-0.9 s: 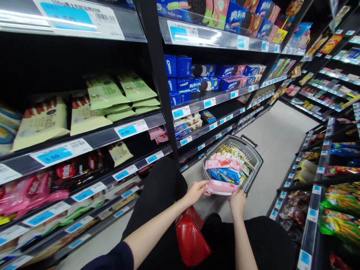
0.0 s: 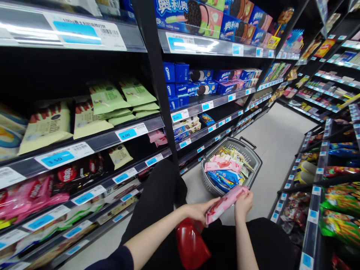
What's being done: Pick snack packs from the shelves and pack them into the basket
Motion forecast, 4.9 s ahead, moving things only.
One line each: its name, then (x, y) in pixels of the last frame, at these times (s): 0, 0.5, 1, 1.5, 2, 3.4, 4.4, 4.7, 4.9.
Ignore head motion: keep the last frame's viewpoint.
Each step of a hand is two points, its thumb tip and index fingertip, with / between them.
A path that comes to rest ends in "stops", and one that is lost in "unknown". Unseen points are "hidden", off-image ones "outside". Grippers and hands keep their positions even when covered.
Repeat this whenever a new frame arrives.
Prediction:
pink wafer pack: (226, 204) (215, 203) (213, 206) (212, 206) (227, 192) (224, 188) (237, 165) (241, 160) (241, 160)
left hand: (206, 230)/(220, 199) (217, 214)/(219, 206) (216, 221)/(221, 209) (216, 221)/(221, 209) (212, 195)/(213, 189) (204, 181)/(200, 187) (128, 168)/(129, 160) (156, 145)/(156, 138) (163, 139)/(162, 139)
right hand: (246, 191)/(243, 190) (235, 187)/(231, 189) (231, 185)/(228, 185) (232, 187)/(232, 192) (248, 190)/(249, 194) (241, 192)/(240, 192) unknown

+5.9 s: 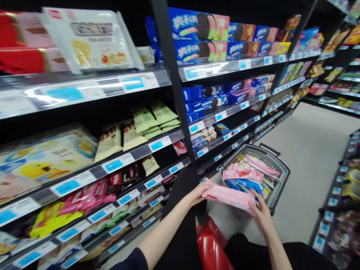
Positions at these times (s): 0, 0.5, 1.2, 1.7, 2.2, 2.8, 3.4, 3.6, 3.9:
pink wafer pack: (228, 197) (232, 196) (229, 199) (231, 197) (227, 198) (232, 202) (233, 203) (235, 206) (237, 207)
left hand: (214, 186)/(214, 184) (216, 198)/(218, 187) (216, 197)/(216, 191) (218, 190)/(217, 192) (215, 186)/(214, 191) (217, 194)/(216, 194) (216, 195)/(217, 188) (217, 196)/(216, 195) (218, 198)/(217, 187)
right hand: (249, 201)/(250, 190) (253, 199)/(250, 195) (249, 203)/(247, 199) (247, 199)/(247, 205) (244, 194)/(248, 204) (252, 196)/(252, 203) (251, 201)/(257, 209) (254, 203)/(259, 210) (256, 203)/(263, 208)

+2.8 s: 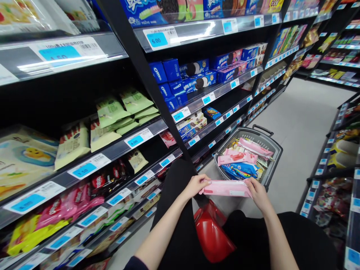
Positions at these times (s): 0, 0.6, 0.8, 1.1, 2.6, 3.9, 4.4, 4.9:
pink wafer pack: (226, 188) (226, 189) (229, 192) (231, 193) (223, 177) (274, 175) (259, 176) (258, 178)
left hand: (211, 182)/(211, 182) (209, 184)/(210, 177) (211, 185)/(210, 183) (211, 187)/(210, 176) (202, 169)/(204, 175) (209, 179)/(210, 175) (210, 189)/(214, 185) (211, 192)/(213, 190)
right hand: (245, 180)/(246, 186) (245, 185)/(251, 191) (248, 186)/(253, 192) (250, 186)/(257, 190) (244, 180)/(245, 187) (284, 181)/(289, 184) (257, 181)/(261, 178) (262, 154)/(268, 145)

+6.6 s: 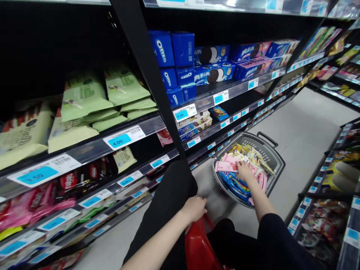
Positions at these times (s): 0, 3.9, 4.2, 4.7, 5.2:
brown Nabati wafer pack: (69, 183) (144, 226) (216, 212) (226, 197) (226, 197)
left hand: (206, 210)/(205, 205) (117, 225)/(132, 226) (203, 190)/(212, 202) (215, 201)/(215, 184) (212, 198)/(216, 189)

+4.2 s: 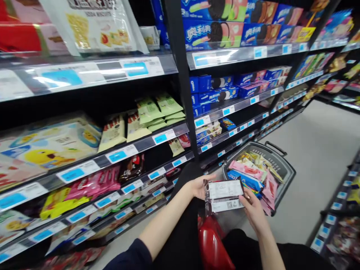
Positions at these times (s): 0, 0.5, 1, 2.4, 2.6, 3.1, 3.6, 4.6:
brown Nabati wafer pack: (225, 195) (234, 189) (234, 189) (236, 191) stops
left hand: (215, 179)/(222, 189) (224, 191)/(225, 180) (222, 191)/(226, 184) (224, 192)/(223, 179) (225, 192)/(225, 182) (222, 188)/(225, 189) (221, 182)/(218, 185) (222, 183)/(222, 185)
right hand: (239, 196)/(237, 188) (244, 195)/(247, 188) (242, 196)/(242, 192) (246, 198)/(251, 194) (245, 198)/(250, 194) (249, 199)/(252, 193) (250, 203)/(251, 194) (254, 198)/(254, 202)

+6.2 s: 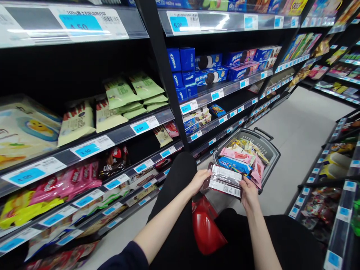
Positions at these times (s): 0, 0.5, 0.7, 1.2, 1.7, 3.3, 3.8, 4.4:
brown Nabati wafer pack: (226, 181) (225, 180) (227, 178) (225, 178) (223, 177) hidden (228, 159) (228, 159)
brown Nabati wafer pack: (107, 167) (107, 167) (107, 167) (107, 167) (107, 167) (102, 171) (135, 170) (225, 176)
left hand: (212, 171)/(215, 177) (212, 173)/(208, 182) (208, 167)/(215, 176) (213, 174)/(213, 172) (211, 171)/(210, 175) (122, 171)/(105, 163) (123, 168)/(133, 166) (212, 175)/(210, 160)
right hand: (240, 180)/(239, 178) (240, 181)/(243, 187) (243, 185)/(243, 185) (239, 181)/(241, 178) (239, 180)/(239, 182) unknown

